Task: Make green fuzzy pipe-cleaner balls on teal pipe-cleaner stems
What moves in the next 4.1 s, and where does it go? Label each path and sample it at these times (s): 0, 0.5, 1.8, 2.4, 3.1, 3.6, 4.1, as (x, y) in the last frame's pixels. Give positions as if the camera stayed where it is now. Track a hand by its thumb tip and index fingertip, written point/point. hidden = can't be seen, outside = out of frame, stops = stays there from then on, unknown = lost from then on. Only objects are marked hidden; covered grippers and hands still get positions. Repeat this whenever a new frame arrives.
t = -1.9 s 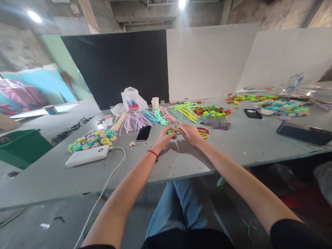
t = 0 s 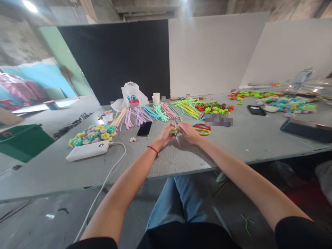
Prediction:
teal pipe-cleaner stem: (199, 122) (177, 127) (198, 117) (199, 114) (199, 119) (199, 122) (198, 122)
left hand: (176, 131)/(174, 127) (175, 131)/(173, 128) (176, 131)/(174, 129) (175, 133)/(175, 131) (180, 122)/(177, 125) (179, 125)/(175, 127) (185, 130)/(179, 128)

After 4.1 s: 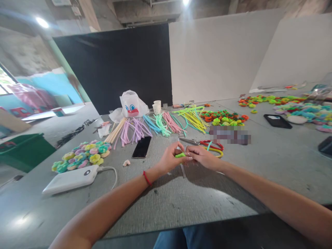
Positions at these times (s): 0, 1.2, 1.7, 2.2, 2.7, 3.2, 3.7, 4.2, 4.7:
green fuzzy pipe-cleaner ball: (181, 155) (179, 160) (181, 160) (180, 160) (191, 168) (195, 169) (192, 168) (192, 175) (185, 148)
teal pipe-cleaner stem: (209, 146) (196, 151) (188, 156) (189, 156) (201, 160) (199, 152) (197, 151) (192, 149) (192, 153)
left hand: (192, 158)/(183, 152) (182, 158)/(180, 156) (183, 159)/(181, 157) (182, 159)/(185, 160) (191, 179)/(198, 167) (195, 176)/(202, 168) (192, 168)/(197, 166) (192, 182)/(200, 175) (184, 147)/(185, 150)
right hand: (183, 153)/(191, 160) (186, 151)/(192, 160) (187, 151)/(193, 160) (187, 152)/(195, 161) (194, 157)/(200, 163) (196, 157)/(202, 164) (196, 156)/(200, 164) (196, 161)/(204, 169) (193, 145)/(197, 154)

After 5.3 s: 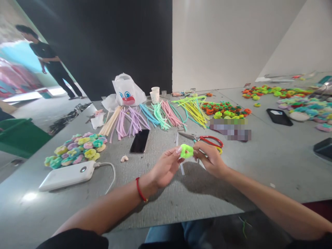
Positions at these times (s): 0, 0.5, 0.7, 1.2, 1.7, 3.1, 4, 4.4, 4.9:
green fuzzy pipe-cleaner ball: (187, 151) (187, 154) (185, 154) (183, 146) (177, 156) (179, 160) (178, 160) (179, 158) (177, 153)
teal pipe-cleaner stem: hidden hidden hidden (189, 139) (185, 151) (188, 157) (188, 159) (187, 152) (183, 151)
left hand: (183, 149)/(186, 152) (189, 159)/(187, 155) (186, 158)/(185, 155) (182, 142)/(182, 137) (189, 159)/(184, 153) (182, 159)/(180, 157) (185, 156)/(182, 155) (186, 151)/(184, 153) (182, 148)/(180, 154)
right hand: (193, 151)/(196, 158) (194, 154)/(196, 161) (192, 155)/(195, 163) (189, 148)/(192, 155) (186, 152)/(191, 159) (188, 160)/(193, 163) (189, 161)/(193, 163) (188, 153)/(192, 158) (186, 155)/(184, 152)

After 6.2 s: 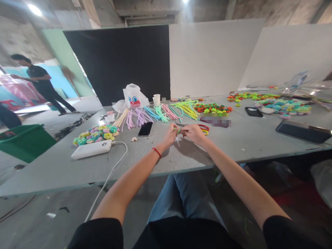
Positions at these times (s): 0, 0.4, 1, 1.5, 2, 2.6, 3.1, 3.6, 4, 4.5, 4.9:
green fuzzy pipe-cleaner ball: (177, 129) (178, 128) (176, 128) (176, 137) (177, 135) (176, 140) (176, 139) (177, 138) (180, 135) (179, 126) (178, 126)
teal pipe-cleaner stem: (180, 131) (182, 130) (181, 132) (181, 134) (181, 132) (180, 136) (180, 136) (183, 133) (185, 130) (188, 126) (189, 129)
left hand: (178, 129)/(177, 129) (181, 128)/(178, 126) (182, 128)/(180, 130) (182, 132)/(181, 136) (181, 131)/(179, 134) (181, 140)/(179, 136) (179, 137)/(175, 133) (179, 136)/(178, 135) (180, 139)/(180, 135) (181, 130)/(179, 129) (177, 123)/(176, 125)
right hand: (183, 132)/(181, 136) (182, 132)/(183, 136) (182, 132)/(184, 136) (180, 135)/(181, 138) (181, 134)/(182, 138) (181, 138)/(181, 143) (181, 136)/(180, 139) (181, 135)/(182, 138) (183, 134)/(183, 137) (184, 126)/(184, 130) (182, 127)/(180, 130)

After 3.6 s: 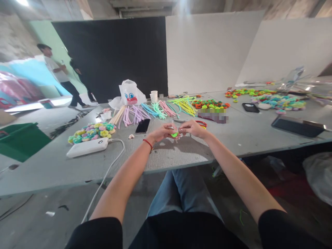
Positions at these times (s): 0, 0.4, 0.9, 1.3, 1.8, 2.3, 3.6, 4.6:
green fuzzy pipe-cleaner ball: (175, 134) (177, 132) (177, 122) (175, 123) (176, 121) (174, 125) (174, 131) (176, 122)
teal pipe-cleaner stem: (180, 129) (182, 126) (185, 123) (186, 125) (186, 126) (179, 125) hidden hidden
left hand: (177, 133)/(176, 131) (177, 136)/(177, 131) (178, 126)/(177, 125) (174, 119)/(174, 122) (179, 122)/(178, 122) (179, 124)/(176, 127) (176, 129)/(174, 129) (176, 120)/(176, 123)
right hand: (179, 131)/(179, 135) (180, 130)/(181, 134) (181, 122)/(181, 126) (180, 123)/(177, 127) (181, 123)/(178, 125) (179, 127)/(179, 131) (180, 132)/(177, 135) (179, 125)/(180, 127)

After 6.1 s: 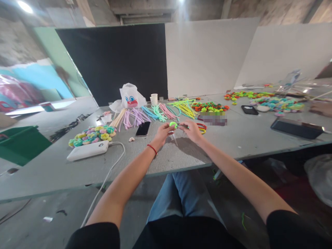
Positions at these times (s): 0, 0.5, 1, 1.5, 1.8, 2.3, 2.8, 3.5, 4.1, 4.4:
green fuzzy pipe-cleaner ball: (173, 125) (174, 125) (175, 128) (177, 131) (176, 129) (176, 129) (172, 125) (172, 129) (172, 128) (172, 131)
teal pipe-cleaner stem: (179, 126) (181, 129) (182, 133) (183, 137) (185, 137) (185, 137) (176, 129) (178, 132) (179, 131) (178, 129)
left hand: (176, 125)/(174, 127) (177, 126)/(175, 128) (177, 128)/(175, 129) (179, 127)/(180, 131) (182, 132)/(180, 133) (179, 134)/(178, 133) (176, 127)/(176, 127) (175, 134)/(173, 129) (176, 132)/(173, 128) (175, 128)/(172, 129)

